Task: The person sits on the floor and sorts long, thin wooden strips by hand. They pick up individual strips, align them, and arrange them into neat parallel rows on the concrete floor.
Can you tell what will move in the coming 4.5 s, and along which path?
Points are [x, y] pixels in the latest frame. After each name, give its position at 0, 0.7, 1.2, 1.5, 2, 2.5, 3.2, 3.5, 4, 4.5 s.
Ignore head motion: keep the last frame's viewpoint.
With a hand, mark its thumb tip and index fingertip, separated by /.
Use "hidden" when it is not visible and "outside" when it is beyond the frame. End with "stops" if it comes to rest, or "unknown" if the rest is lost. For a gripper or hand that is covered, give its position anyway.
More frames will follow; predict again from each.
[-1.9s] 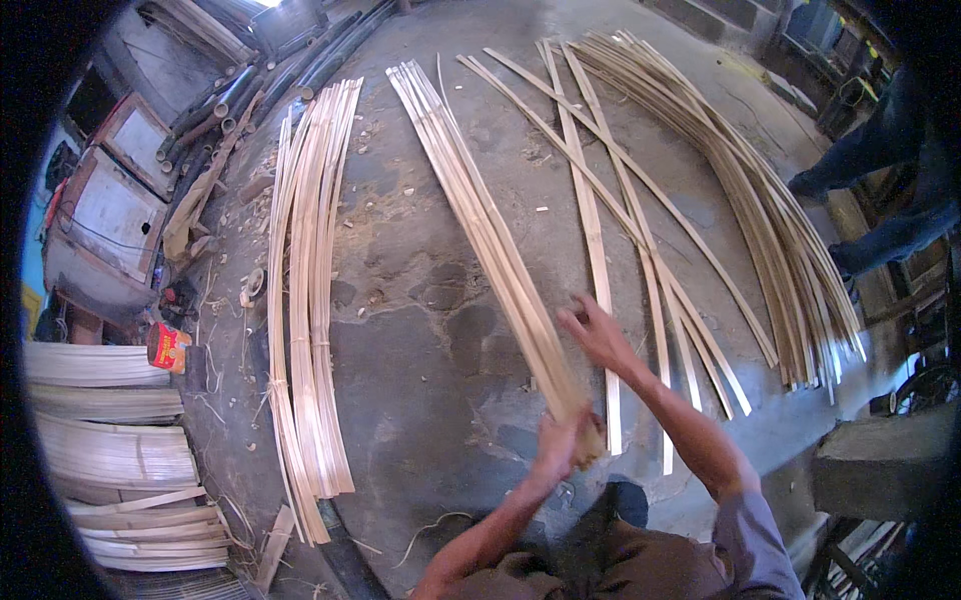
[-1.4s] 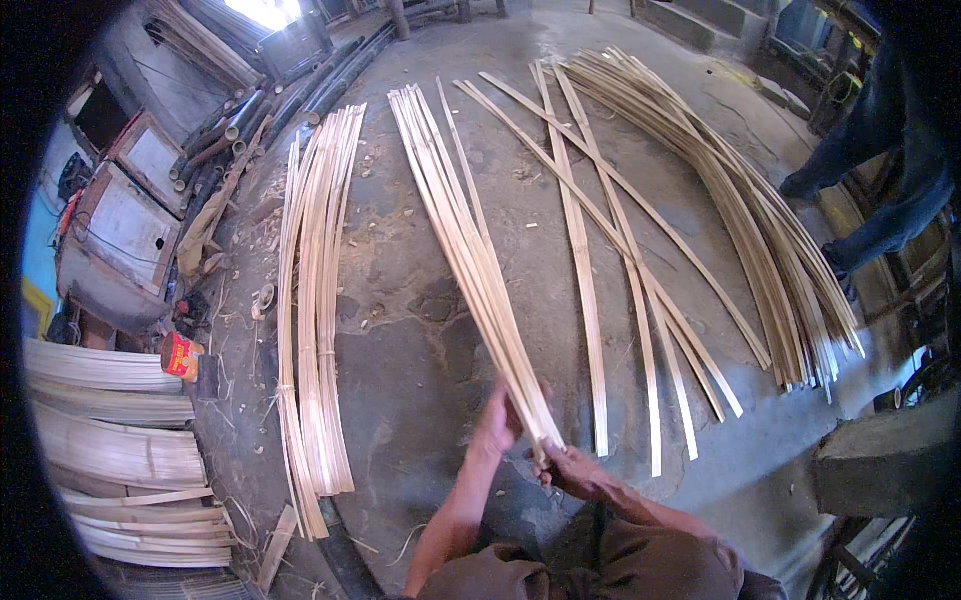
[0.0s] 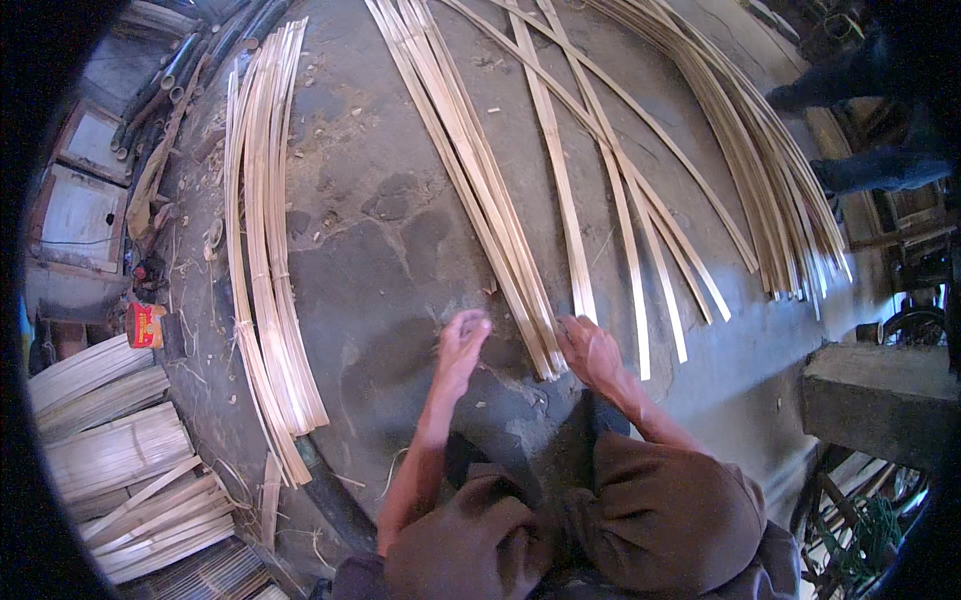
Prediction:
thin bamboo strip: hidden hidden [377, 212] [358, 216] [397, 208] [399, 209] [406, 209] [406, 209] [414, 238] [402, 230]
thin bamboo strip: hidden hidden hidden hidden [425, 199] [426, 205] [413, 209] [409, 209] [423, 238] [414, 228]
left hand: [486, 322]/[480, 312] [482, 359]/[484, 351] [433, 341]/[443, 338] [417, 345]/[427, 343] [452, 337]/[461, 338] [462, 344]/[465, 343] [469, 345]/[469, 342] [468, 345]/[469, 342] [468, 346]/[469, 343] [466, 351]/[465, 351]
right hand: [554, 343]/[559, 327] [537, 343]/[538, 313] [543, 328]/[550, 303] [555, 318]/[555, 298] [500, 365]/[500, 341] [495, 364]/[495, 335] [488, 376]/[488, 347] [484, 378]/[483, 349] [487, 378]/[481, 352] [534, 329]/[537, 302]

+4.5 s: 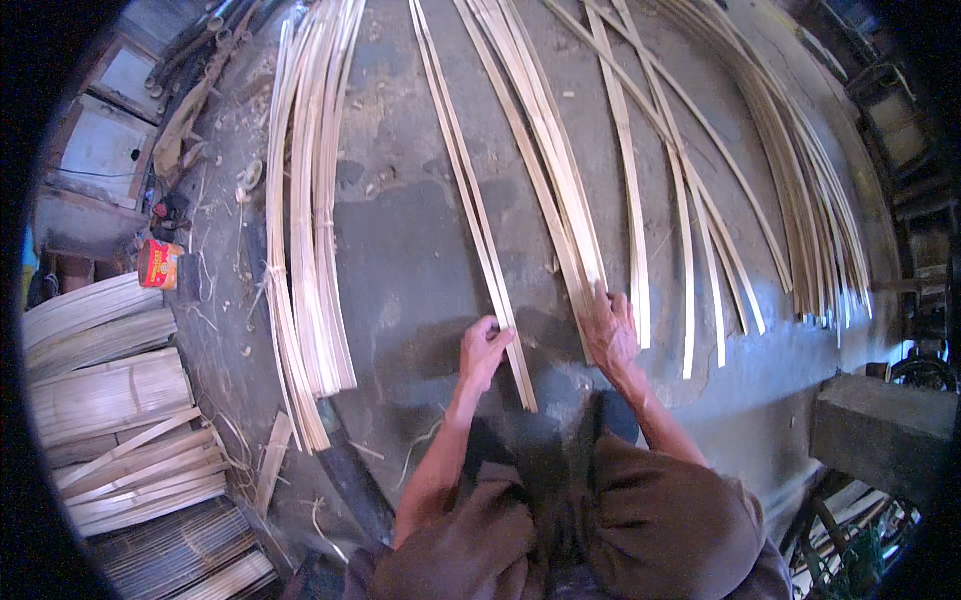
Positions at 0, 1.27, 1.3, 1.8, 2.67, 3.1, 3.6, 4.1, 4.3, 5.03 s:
thin bamboo strip: [464, 195] [456, 174] stops
thin bamboo strip: [478, 195] [470, 174] stops
thin bamboo strip: hidden hidden hidden hidden hidden hidden hidden [535, 172] [531, 173] [490, 172]
left hand: [512, 329]/[510, 328] [516, 327]/[505, 292] [516, 326]/[505, 292] [517, 326]/[505, 293] [520, 324]/[514, 294] stops
right hand: [587, 314]/[595, 287] [532, 354]/[538, 327] [533, 355]/[538, 329] [544, 359]/[548, 322] [535, 355]/[538, 326] [585, 312]/[591, 282] [577, 312]/[587, 283] [572, 319]/[582, 285] [562, 326]/[572, 296] [540, 362]/[548, 331]

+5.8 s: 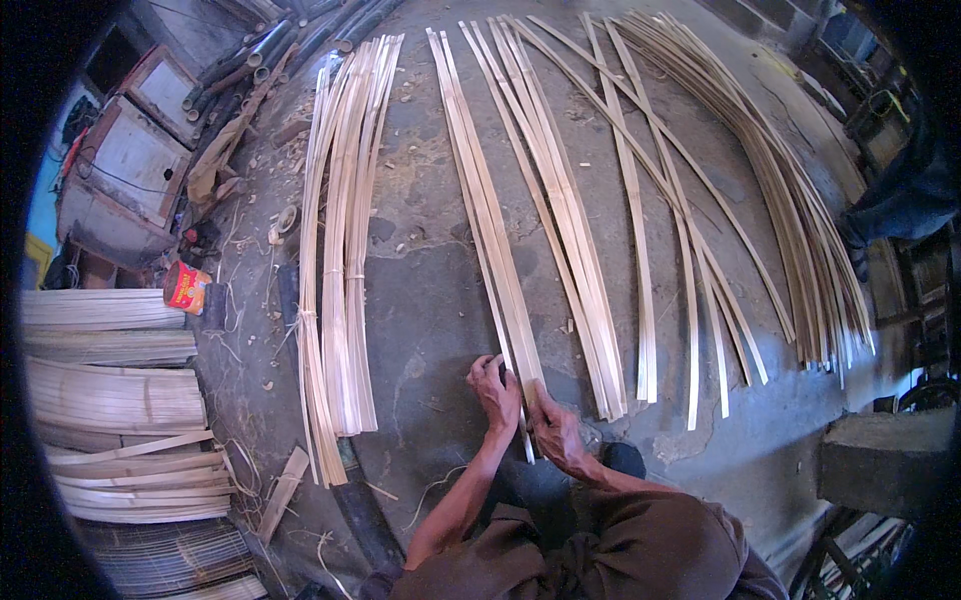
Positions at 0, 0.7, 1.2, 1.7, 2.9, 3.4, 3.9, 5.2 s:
thin bamboo strip: [479, 240] [464, 241] [467, 244] [470, 240] [471, 247] [467, 247] [467, 247] [457, 252]
thin bamboo strip: [491, 240] [486, 241] [488, 244] [482, 244] [491, 248] [491, 248] [491, 248] [475, 252]
thin bamboo strip: hidden hidden hidden hidden [558, 244] [539, 243] [515, 246] [508, 247]
left hand: [506, 372]/[497, 356] [494, 367]/[483, 350] [496, 370]/[487, 354] [499, 364]/[485, 345] [505, 366]/[481, 343] [543, 375]/[530, 342] [527, 371]/[509, 342] [484, 355]/[472, 341]
right hand: [533, 408]/[537, 384] [527, 424]/[532, 398] [528, 425]/[535, 398] [527, 424]/[529, 394] [589, 375]/[592, 348] [573, 389]/[581, 362] [556, 407]/[564, 381] [517, 410]/[520, 382]

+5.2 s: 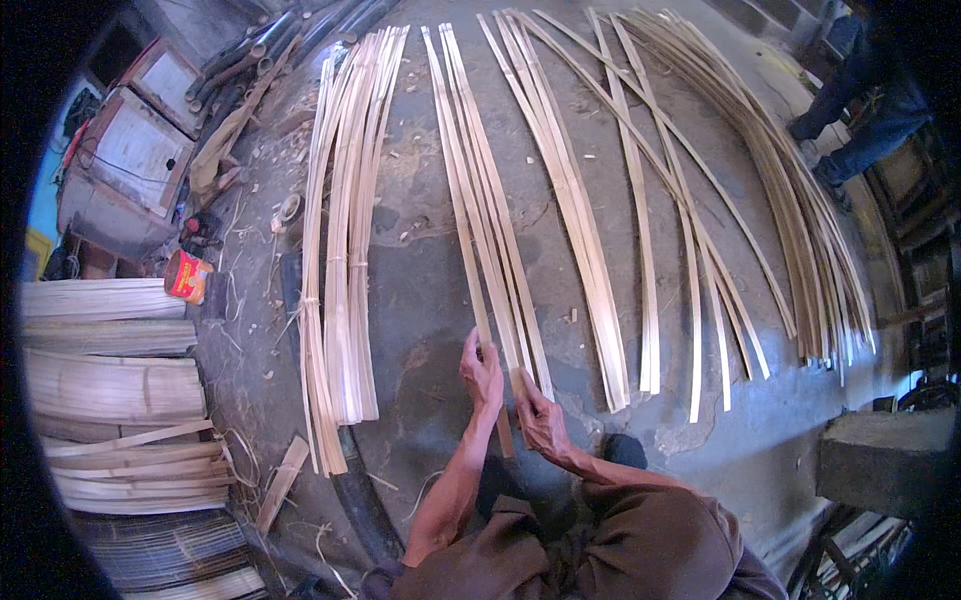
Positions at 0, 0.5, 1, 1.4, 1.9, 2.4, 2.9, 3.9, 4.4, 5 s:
thin bamboo strip: hidden hidden hidden hidden [574, 232] [554, 230] [523, 235] [527, 235] [515, 234] [516, 235]
left hand: [489, 344]/[477, 330] [489, 341]/[480, 325] [489, 349]/[477, 333] [479, 357]/[463, 338] [478, 360]/[460, 342] [549, 363]/[536, 329] unknown
right hand: [521, 399]/[525, 372] [519, 402]/[523, 375] [512, 414]/[516, 386] [536, 400]/[535, 373] [597, 362]/[609, 334] [582, 369]/[591, 344] [556, 381]/[563, 360] [563, 389]/[569, 360] [536, 385]/[541, 361] [533, 392]/[536, 365]

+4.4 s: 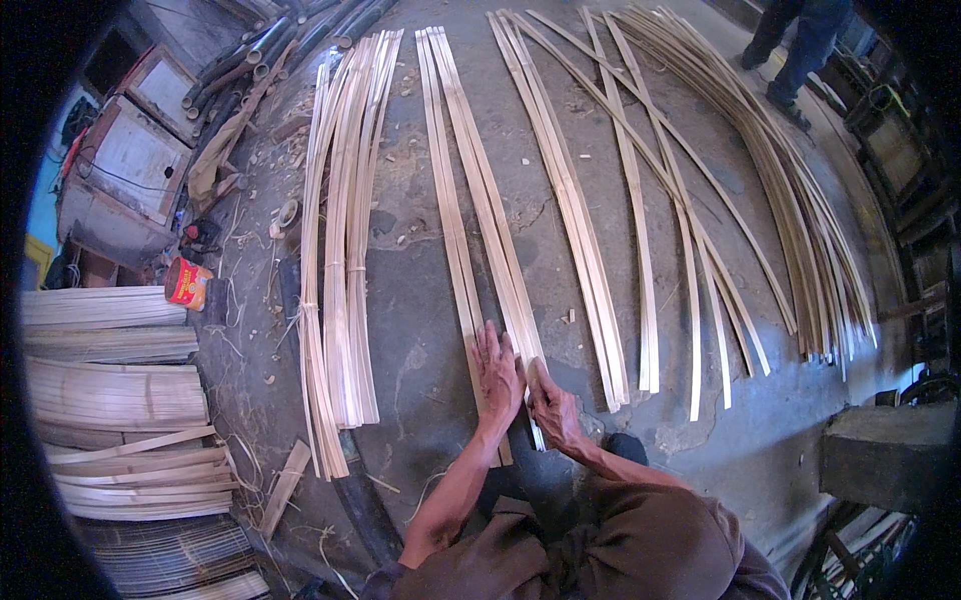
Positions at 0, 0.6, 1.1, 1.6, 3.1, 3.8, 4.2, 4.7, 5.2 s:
thin bamboo strip: [491, 240] [483, 240] [466, 243] [468, 244] [468, 244] [480, 239] [496, 240] stops
thin bamboo strip: [509, 235] [510, 237] [509, 238] [508, 242] [529, 236] stops
left hand: [516, 358]/[503, 335] [496, 355]/[489, 343] [489, 345]/[490, 343] [525, 343]/[507, 311] [493, 345]/[471, 322] [503, 335]/[501, 321] [518, 325]/[520, 310] [522, 319]/[506, 298] [524, 325]/[506, 304]
right hand: [534, 386]/[538, 362] [530, 394]/[533, 366] [529, 399]/[531, 375] [527, 398]/[527, 374] [532, 414]/[529, 383] [523, 425]/[523, 390] [531, 420]/[537, 382] [529, 397]/[532, 364] [530, 402]/[533, 363]

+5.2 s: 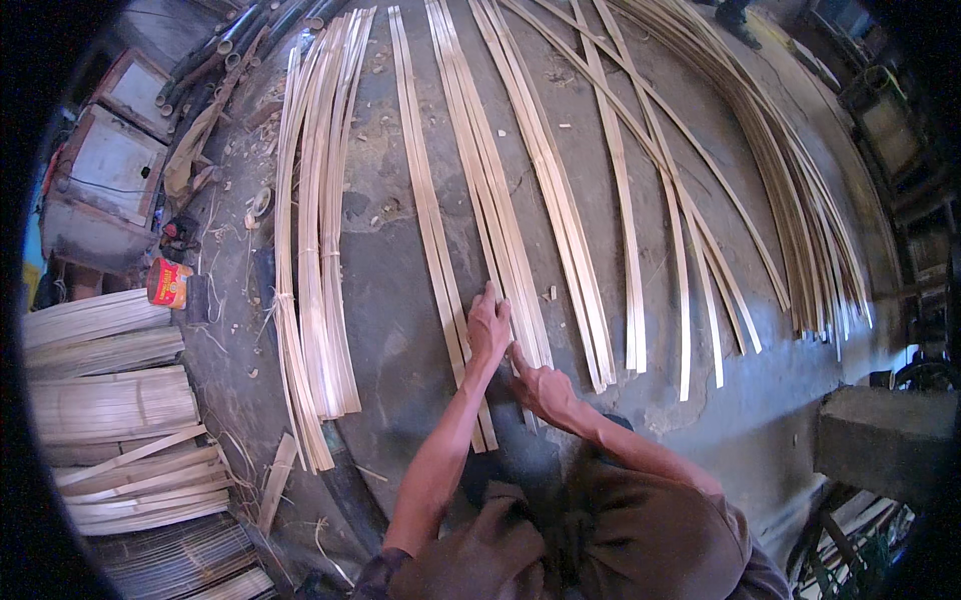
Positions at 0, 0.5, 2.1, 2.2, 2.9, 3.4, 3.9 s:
left hand: [506, 303]/[487, 281] [504, 304]/[490, 284] [539, 328]/[533, 297] [537, 328]/[532, 297] [541, 330]/[529, 292] [541, 341]/[529, 295] [538, 321]/[527, 280]
right hand: [515, 383]/[517, 343] [527, 369]/[531, 333] [557, 353]/[561, 329] [559, 352]/[566, 324] [554, 345]/[556, 320] [549, 353]/[554, 328] [551, 353]/[555, 326]

